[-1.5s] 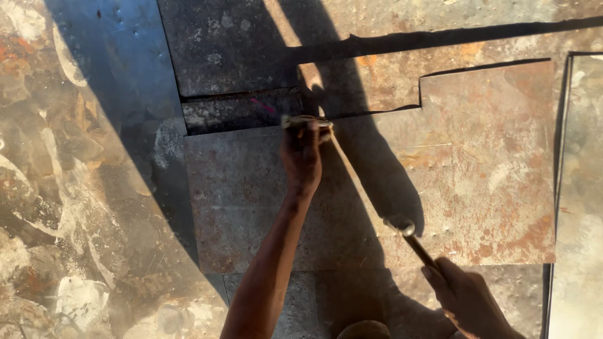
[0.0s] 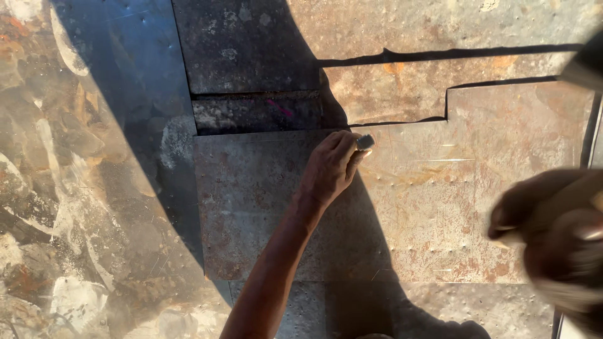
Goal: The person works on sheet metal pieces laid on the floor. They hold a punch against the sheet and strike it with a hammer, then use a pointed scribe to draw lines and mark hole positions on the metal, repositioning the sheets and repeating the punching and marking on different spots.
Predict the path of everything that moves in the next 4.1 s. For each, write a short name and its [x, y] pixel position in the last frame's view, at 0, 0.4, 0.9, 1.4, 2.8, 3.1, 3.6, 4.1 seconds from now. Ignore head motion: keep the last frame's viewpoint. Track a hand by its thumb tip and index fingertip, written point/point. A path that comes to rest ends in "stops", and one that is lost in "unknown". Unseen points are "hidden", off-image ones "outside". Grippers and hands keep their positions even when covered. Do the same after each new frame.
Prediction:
wooden-handled hammer: [584, 94] [449, 212] [429, 316] [429, 316] [465, 338] outside [499, 316] outside
short metal punch: [361, 143] [334, 123] [326, 111] [261, 125] [441, 239] [447, 241] [447, 256] [404, 261]
rusty metal sheet with a stepped edge: [391, 200] [391, 200] [386, 207] [342, 210] [398, 184] stops
left hand: [369, 149]/[363, 141] [351, 129]/[348, 125] [331, 117]/[313, 119] [281, 129]/[254, 147] [453, 248]/[449, 245] [454, 249]/[457, 237] [461, 267]/[465, 261] [414, 270]/[416, 264]
right hand: [547, 197]/[510, 194] [462, 241]/[467, 244] [441, 279]/[429, 279] [458, 223]/[439, 208] outside outside outside outside

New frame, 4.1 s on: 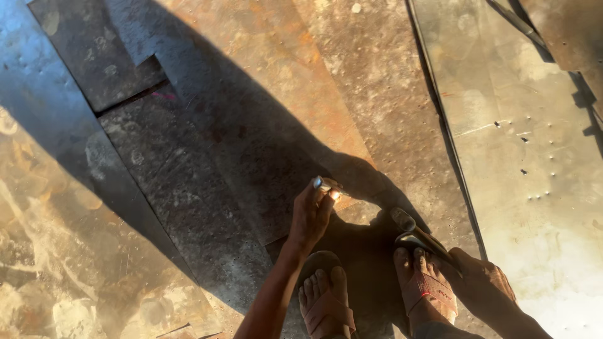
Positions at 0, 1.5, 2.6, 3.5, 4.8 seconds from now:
wooden-handled hammer: [429, 245] [382, 229] [357, 218] [376, 243] [384, 243]
short metal punch: [324, 186] [244, 228] [291, 232] [242, 238] [248, 218]
left hand: [335, 191]/[336, 185] [253, 228]/[257, 223] [299, 231]/[292, 225] [250, 233]/[250, 228] [261, 216]/[258, 213]
right hand: [436, 261]/[444, 264] [391, 243]/[410, 243] [368, 238]/[365, 238] [388, 257]/[407, 255] [392, 255]/[410, 257]

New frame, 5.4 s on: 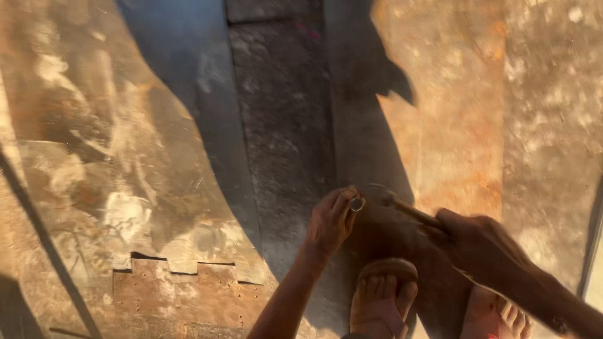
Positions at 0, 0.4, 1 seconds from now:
wooden-handled hammer: [416, 215] [468, 278] [470, 277]
short metal punch: [354, 202] [339, 204] [321, 186]
rusty metal sheet with a stepped edge: [415, 80] [415, 80] [411, 52]
left hand: [359, 200]/[356, 191] [351, 215]/[346, 214] [340, 178]/[316, 165]
right hand: [419, 230]/[431, 227] [469, 292]/[483, 280] [465, 212]/[489, 194]

